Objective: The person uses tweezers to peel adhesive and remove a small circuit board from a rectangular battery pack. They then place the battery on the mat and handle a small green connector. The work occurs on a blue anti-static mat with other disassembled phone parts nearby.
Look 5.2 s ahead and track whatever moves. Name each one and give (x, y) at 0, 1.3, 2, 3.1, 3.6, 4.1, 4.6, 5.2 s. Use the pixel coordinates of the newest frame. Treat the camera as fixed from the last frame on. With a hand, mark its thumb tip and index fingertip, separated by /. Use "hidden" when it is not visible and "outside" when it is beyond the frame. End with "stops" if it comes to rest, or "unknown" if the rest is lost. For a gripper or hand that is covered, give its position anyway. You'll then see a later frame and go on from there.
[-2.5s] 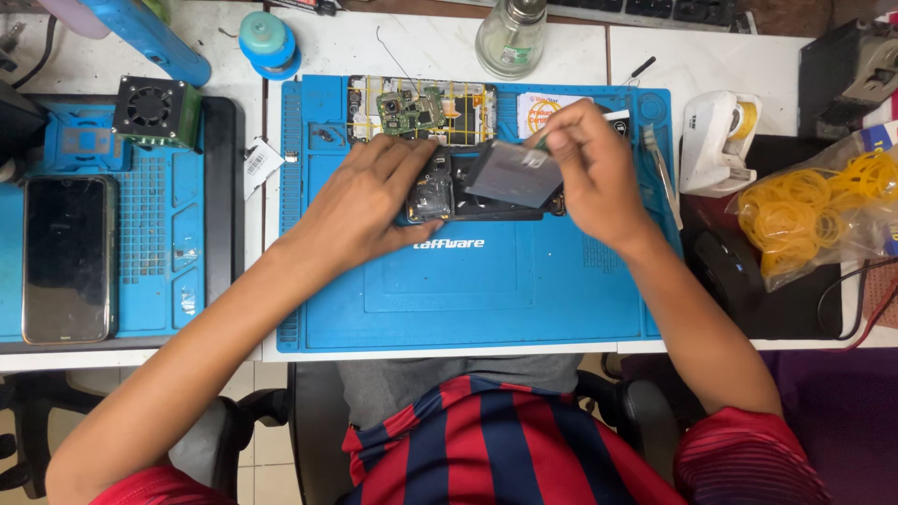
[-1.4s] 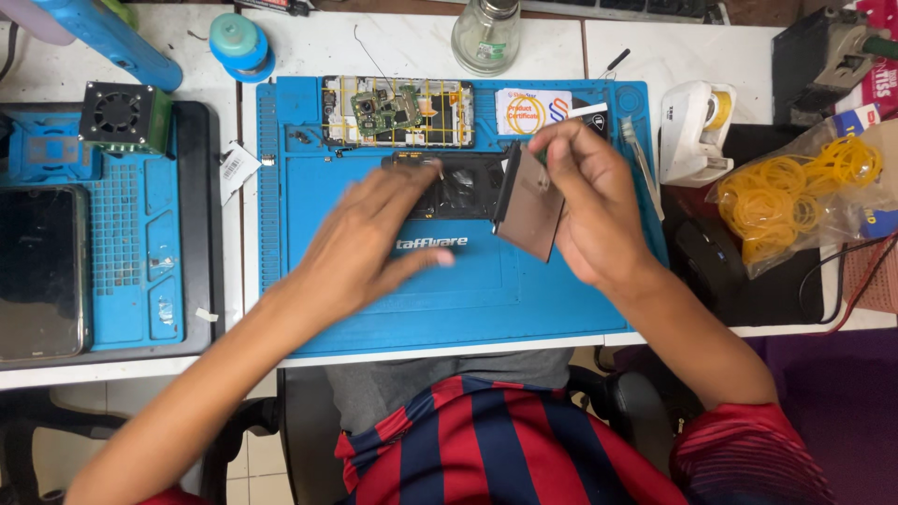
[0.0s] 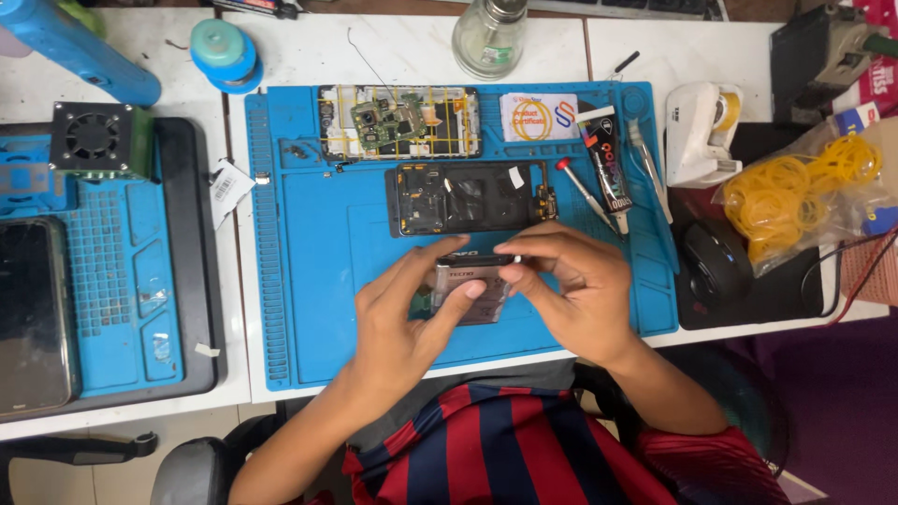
silver rectangular phone battery: (470, 288) (553, 306) (540, 299) (551, 310) (547, 304) (529, 302) (508, 284) (479, 257)
curved metal tweezers: (650, 168) (643, 141) hidden (655, 263) (647, 302) (664, 355) (639, 308) (607, 293)
left hand: (480, 285)/(460, 239) (526, 302)/(497, 280) (503, 282)/(472, 257) (492, 289)/(501, 290) (525, 313)/(519, 281) (550, 372)/(550, 376) (554, 344)/(559, 344) (501, 303)/(483, 241)
right hand: (508, 273)/(505, 248) (652, 149)/(659, 150) (546, 305)/(583, 300) (621, 271)/(592, 277) (607, 305)/(588, 282) (586, 319)/(604, 300) (604, 327)/(583, 283) (559, 295)/(567, 248)

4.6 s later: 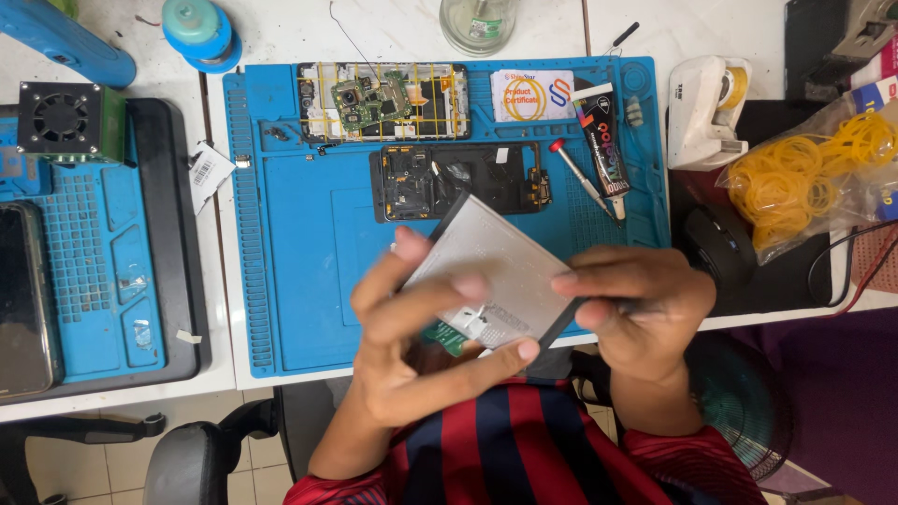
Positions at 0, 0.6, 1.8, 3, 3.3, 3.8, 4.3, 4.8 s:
silver rectangular phone battery: (490, 278) (460, 248) (411, 239) (430, 231) (426, 237) (431, 235) (438, 242) (421, 250)
curved metal tweezers: (631, 304) (596, 288) (553, 255) (568, 248) (571, 257) (575, 257) (580, 264) (566, 277)
left hand: (537, 342)/(536, 348) (484, 297)/(467, 230) (460, 254)/(425, 194) (476, 254)/(457, 219) (473, 253)/(451, 215) (476, 259)/(455, 215) (479, 269)/(454, 210) (469, 266)/(439, 220)
right hand: (592, 325)/(573, 276) (545, 289)/(554, 239) (547, 256)/(541, 245) (554, 249)/(552, 236) (563, 261)/(553, 245) (556, 258)/(559, 238) (566, 267)/(561, 253) (561, 278)/(553, 266)

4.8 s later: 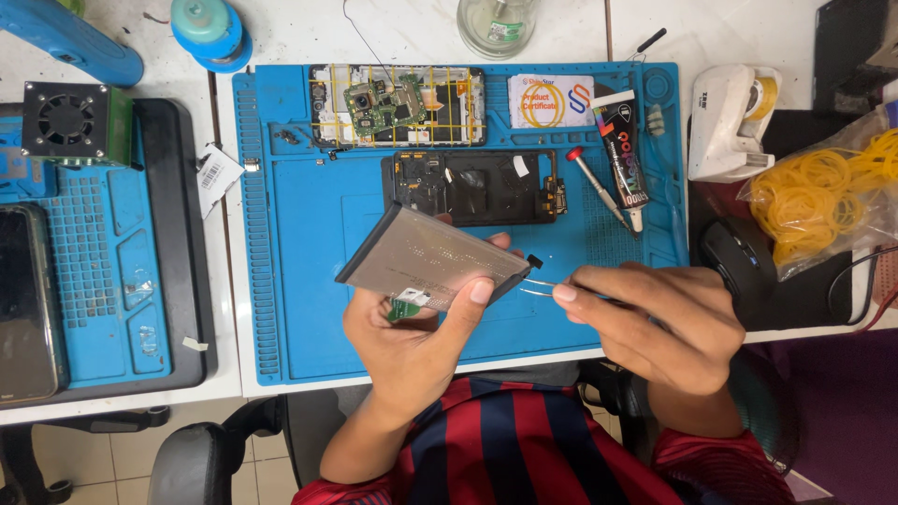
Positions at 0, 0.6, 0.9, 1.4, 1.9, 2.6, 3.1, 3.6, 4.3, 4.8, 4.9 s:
silver rectangular phone battery: (434, 261) (435, 264) (432, 275) (432, 252) (435, 273) (439, 269) (438, 268) (438, 265) (445, 262) stops
curved metal tweezers: (584, 293) (586, 285) (584, 291) (607, 316) (585, 290) (589, 286) (586, 279) (586, 281) (633, 299) (569, 319) (566, 314)
left hand: (483, 278)/(453, 230) (483, 284)/(459, 239) (484, 288)/(454, 243) (477, 280)/(460, 236) (485, 288)/(467, 256) (487, 289)/(471, 254) (486, 292)/(472, 256) (487, 286)/(469, 250) (493, 285)/(470, 243) (492, 278)/(489, 250) (489, 277)/(482, 250)
right hand: (579, 293)/(571, 282) (571, 284)/(575, 277) (586, 289)/(575, 278) (602, 309)/(596, 307) (584, 286)/(574, 276) (587, 277)/(579, 272) (573, 274)/(571, 257) (581, 275)/(572, 271) (569, 324)/(601, 256) (542, 280)/(540, 260) (531, 270)/(540, 257)

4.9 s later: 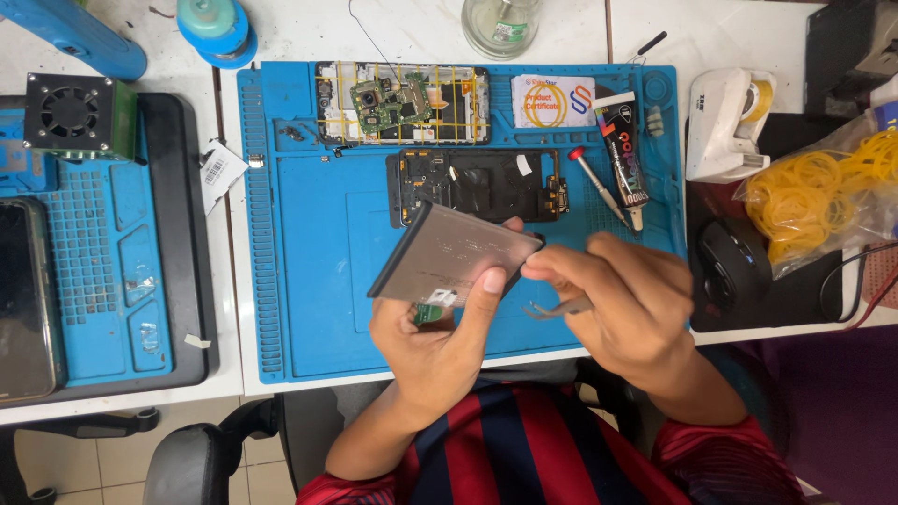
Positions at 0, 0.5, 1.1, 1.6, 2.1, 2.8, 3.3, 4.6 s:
silver rectangular phone battery: (455, 257) (453, 248) (445, 246) (361, 222) (447, 233) (452, 232) (453, 230) (466, 237)
curved metal tweezers: (572, 306) (580, 312) (556, 305) (600, 384) (557, 332) (534, 320) (538, 322) (556, 343)
left hand: (497, 269)/(490, 242) (486, 268)/(480, 237) (484, 256)/(474, 237) (406, 224)/(395, 199) (462, 259)/(439, 219) (466, 270)/(412, 205) (454, 276)/(410, 217) (490, 281)/(425, 202)
right hand: (537, 264)/(547, 249) (527, 277)/(540, 270) (526, 276)/(516, 250) (532, 305)/(528, 308) (528, 263)/(514, 247) (520, 262)/(526, 252) (521, 256)/(526, 254) (538, 268)/(539, 276)

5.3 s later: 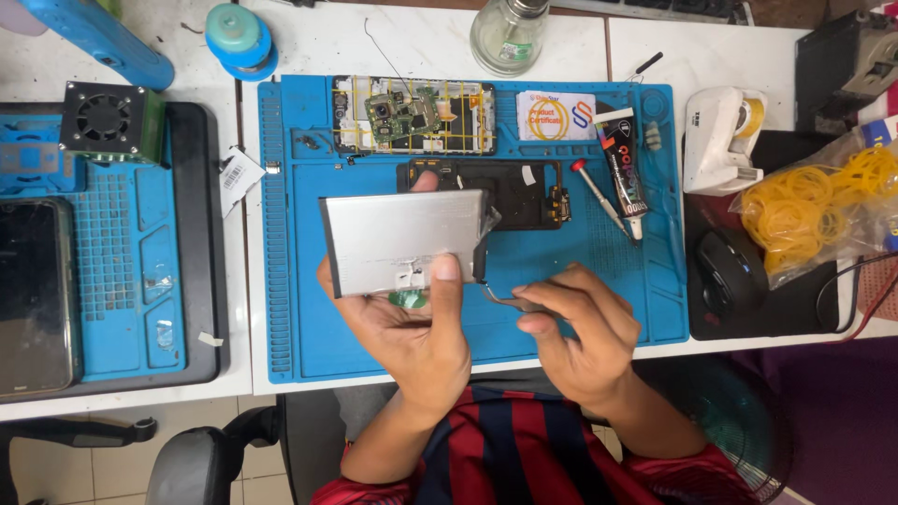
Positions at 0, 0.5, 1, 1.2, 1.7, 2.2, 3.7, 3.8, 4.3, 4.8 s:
silver rectangular phone battery: (404, 243) (410, 246) (394, 243) (390, 244) (397, 248) (396, 243) (409, 255) (408, 254) (413, 259) (417, 265)
curved metal tweezers: (530, 306) (531, 301) (528, 298) (528, 299) (527, 296) (519, 297) (514, 298) (505, 297) (536, 252) (525, 284)
left hand: (449, 258)/(375, 231) (453, 258)/(373, 227) (441, 249)/(365, 228) (438, 251)/(362, 229) (446, 252)/(367, 230) (447, 247)/(376, 228) (455, 257)/(390, 244) (453, 256)/(388, 243) (460, 259)/(389, 244) (462, 264)/(400, 254)
right hand: (512, 313)/(526, 284) (518, 305)/(531, 285) (508, 297)/(525, 278) (506, 296)/(525, 280) (507, 296)/(525, 281) (494, 287)/(520, 279) (486, 274)/(496, 248) (484, 267)/(495, 248) (497, 262)/(503, 258) (486, 264)/(502, 242)

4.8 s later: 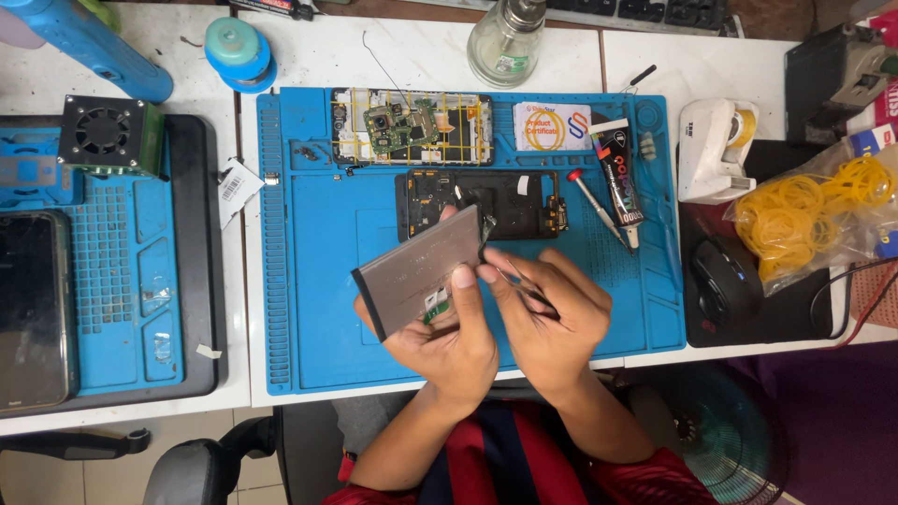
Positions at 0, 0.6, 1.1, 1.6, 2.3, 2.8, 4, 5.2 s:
curved metal tweezers: (526, 289) (533, 261) (548, 293) (548, 266) (552, 255) (556, 252) (544, 262) (520, 292)
left hand: (463, 269)/(402, 259) (460, 271)/(393, 259) (462, 282)/(384, 259) (473, 281)/(402, 263) (474, 276)/(417, 254) (496, 267)/(414, 239) (500, 284)/(401, 254) (474, 283)/(402, 271)
right hand: (487, 269)/(503, 247) (494, 260)/(502, 261) (497, 274)/(510, 252) (497, 257)/(509, 260) (504, 257)/(507, 260) (514, 259)/(512, 254) (509, 275)/(509, 273) (521, 291)/(509, 249)

